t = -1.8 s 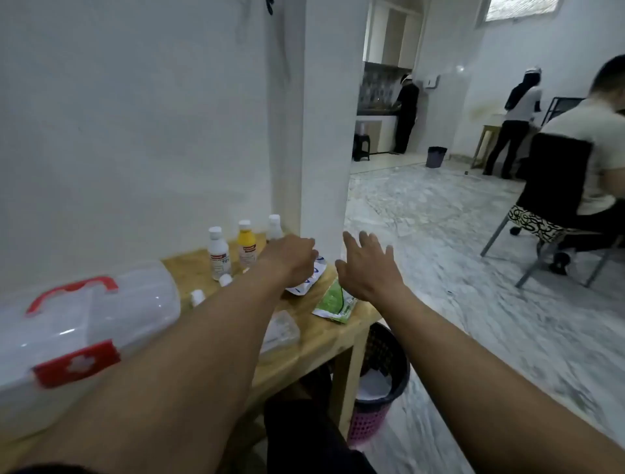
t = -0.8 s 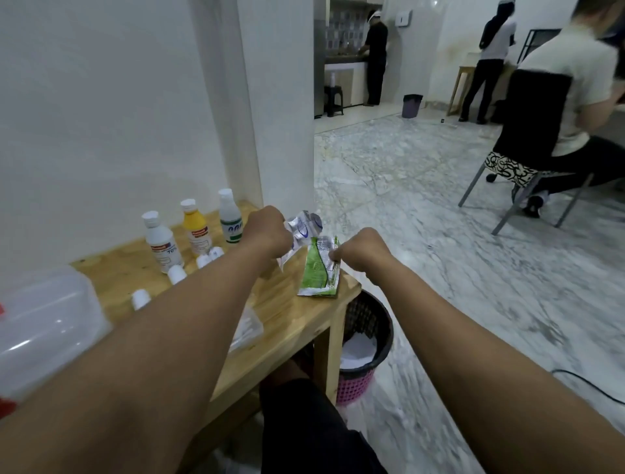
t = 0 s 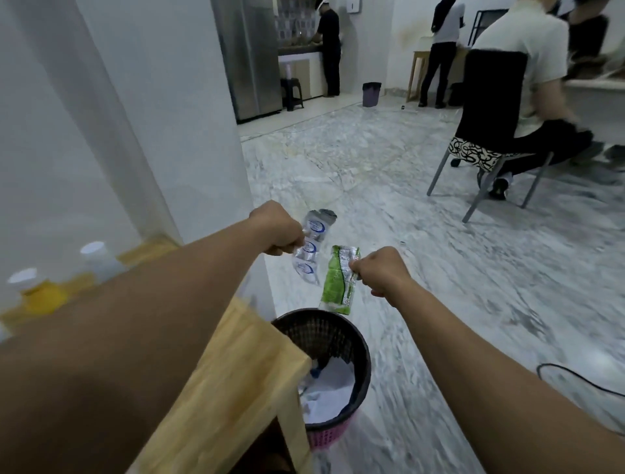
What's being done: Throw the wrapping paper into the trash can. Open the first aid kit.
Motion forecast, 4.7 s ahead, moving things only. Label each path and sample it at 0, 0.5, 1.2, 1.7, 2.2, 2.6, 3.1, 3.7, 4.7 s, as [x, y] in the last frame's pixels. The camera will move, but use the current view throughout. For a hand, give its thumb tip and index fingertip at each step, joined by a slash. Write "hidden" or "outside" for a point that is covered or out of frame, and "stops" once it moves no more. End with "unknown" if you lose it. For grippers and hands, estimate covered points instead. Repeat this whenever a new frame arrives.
white and blue wrapper: [311, 244] [307, 289] [301, 327] [310, 370] [310, 370] [310, 370] hidden hidden hidden
green wrapper: [340, 280] [341, 315] [330, 355] [341, 376] [341, 376] [341, 376] [341, 376] hidden hidden
left hand: [299, 242]/[296, 245] [306, 275]/[300, 267] [302, 306]/[297, 305] [310, 278]/[301, 276] [258, 224]/[260, 204] [33, 236]/[38, 192] unknown
right hand: [349, 261]/[359, 272] [354, 306]/[357, 307] [344, 347]/[350, 342] [349, 312]/[353, 309] [301, 244]/[313, 236] [200, 229]/[227, 196] outside unknown

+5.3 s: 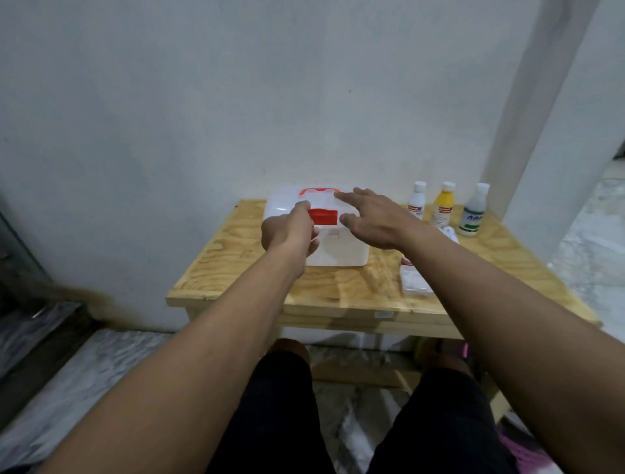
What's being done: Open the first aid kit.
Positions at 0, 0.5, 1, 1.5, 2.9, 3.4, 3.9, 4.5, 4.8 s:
translucent first aid kit with red latch: [318, 228] [319, 227] [319, 226] [316, 225] [321, 217] [319, 215] [319, 223] [316, 236] [316, 236]
left hand: [303, 205]/[309, 219] [294, 196]/[280, 207] [306, 244]/[277, 193] [306, 251]/[264, 199] [265, 200]/[258, 183] [275, 153]/[280, 167] [278, 150]/[284, 175] [279, 197]/[281, 201] [275, 198]/[278, 206]
right hand: [344, 214]/[340, 190] [335, 227]/[340, 189] [340, 222]/[345, 187] [340, 218]/[347, 191] [351, 161]/[365, 163] [369, 134]/[367, 156] [362, 193]/[375, 175] [370, 204]/[369, 201] [369, 204]/[367, 208]

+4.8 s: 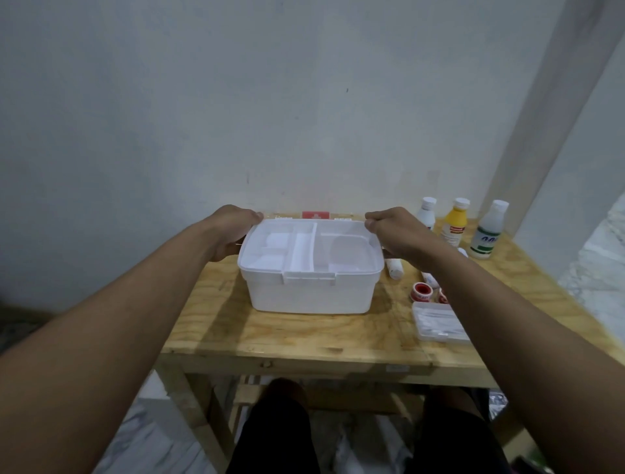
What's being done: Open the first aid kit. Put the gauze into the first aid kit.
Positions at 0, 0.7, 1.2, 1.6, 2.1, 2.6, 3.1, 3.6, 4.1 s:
flat clear gauze pack: [441, 323] [441, 323] [441, 323] [443, 323] [452, 311] [408, 227] [360, 238] [344, 257] [331, 259]
left hand: [261, 218]/[264, 227] [296, 202]/[286, 208] [351, 257]/[325, 237] [353, 259]/[326, 242] [351, 258]/[325, 234] [306, 228]/[290, 208] [299, 228]/[283, 210] [294, 232]/[281, 208] [292, 234]/[283, 209]
right hand: [374, 227]/[370, 230] [386, 226]/[379, 215] [436, 290]/[424, 260] [476, 332]/[448, 291] [455, 339]/[455, 286] [400, 235]/[408, 206] [331, 234]/[364, 225] [321, 260]/[347, 244] [346, 254]/[352, 256]

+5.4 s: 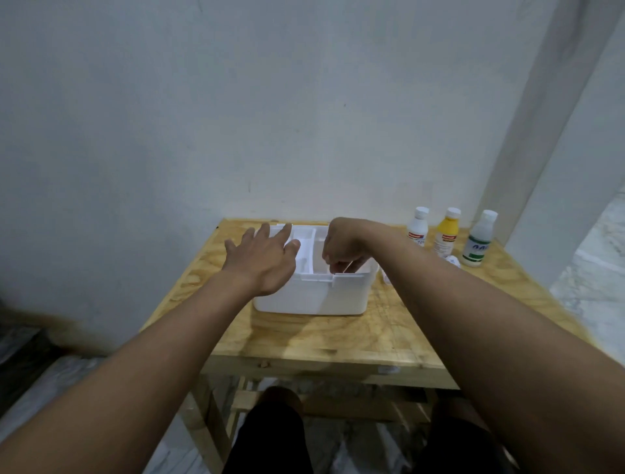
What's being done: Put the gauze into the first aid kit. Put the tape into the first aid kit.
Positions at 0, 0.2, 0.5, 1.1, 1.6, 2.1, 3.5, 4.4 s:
red and white tape roll: [415, 299] [415, 299] [415, 299] hidden hidden [433, 312] [266, 246] hidden
red and white tape roll: [441, 303] [441, 303] [441, 303] [441, 303] [442, 305] [460, 307] [307, 243] [278, 255]
left hand: [293, 239]/[287, 219] [306, 230]/[295, 215] [385, 228]/[373, 212] [428, 305]/[420, 293] [422, 306]/[420, 294] [442, 307]/[430, 296] [277, 252]/[265, 244] [266, 263]/[255, 255]
right hand: [330, 258]/[331, 261] [348, 231]/[345, 237] [410, 219]/[399, 206] [456, 300]/[444, 276] [445, 311]/[443, 299] [458, 306]/[468, 312] [300, 248]/[309, 243] [275, 261]/[275, 244]

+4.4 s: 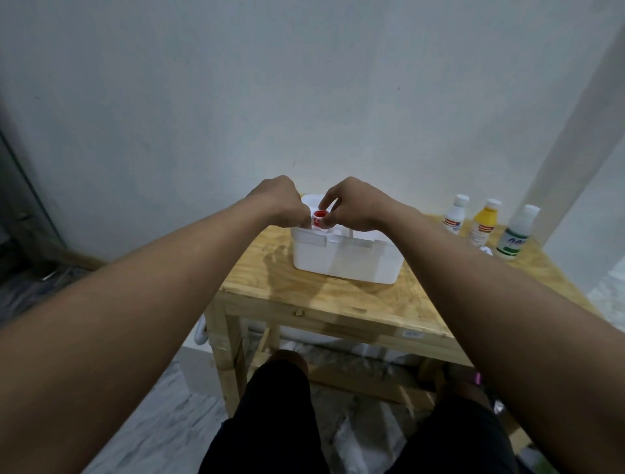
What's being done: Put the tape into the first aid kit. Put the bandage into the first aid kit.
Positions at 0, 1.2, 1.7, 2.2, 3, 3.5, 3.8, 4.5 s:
short white bandage roll: [421, 252] [421, 252] [421, 252] hidden hidden [456, 235] [467, 204] [340, 176]
white bandage roll with blue print: [502, 266] [502, 266] [502, 266] [502, 266] [505, 268] [521, 251] [516, 222] [392, 190]
left hand: [311, 223]/[301, 217] [317, 200]/[312, 196] [448, 204]/[442, 188] [453, 260]/[452, 249] [429, 254]/[429, 245] [459, 239]/[442, 231] [462, 206]/[453, 205] [343, 176]/[324, 180]
right hand: [319, 223]/[320, 209] [358, 197]/[354, 197] [465, 218]/[448, 213] [501, 253]/[493, 246] [505, 264]/[514, 271] [514, 251]/[536, 255] [509, 228]/[536, 234] [395, 197]/[409, 208]

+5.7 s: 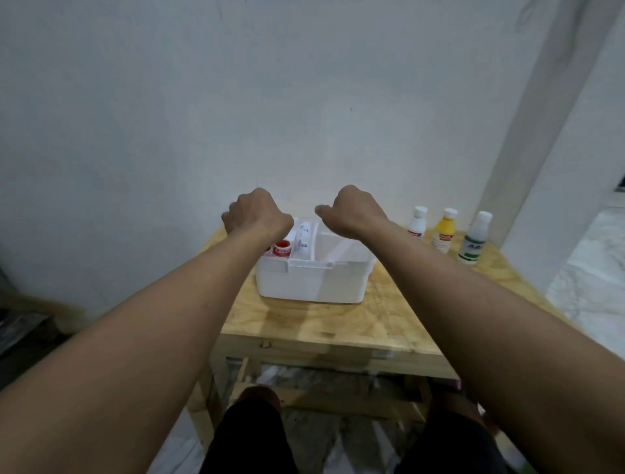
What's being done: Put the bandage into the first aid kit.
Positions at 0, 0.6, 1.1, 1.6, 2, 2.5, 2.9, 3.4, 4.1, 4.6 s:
long white bandage roll: [418, 270] [418, 270] [418, 261] [422, 260] [429, 244] [392, 189] [350, 193] [334, 208] [334, 247] [334, 254]
long white bandage roll: [439, 274] [439, 274] [440, 274] [444, 275] [451, 268] [425, 221] [385, 200] [360, 218] [352, 251] [354, 255]
left hand: [274, 223]/[272, 223] [413, 228]/[411, 218] [430, 277]/[417, 267] [430, 273]/[416, 261] [429, 258]/[421, 249] [400, 177]/[388, 203] [356, 195]/[346, 198] [336, 205]/[330, 204] [340, 245]/[342, 236] [338, 251]/[344, 245]
right hand: [327, 209]/[342, 216] [454, 252]/[448, 244] [444, 269]/[451, 268] [449, 278]/[457, 279] [457, 275]/[464, 274] [433, 228]/[431, 234] [386, 209]/[388, 215] [362, 218]/[357, 215] [358, 254]/[352, 254] [363, 249]/[352, 252]

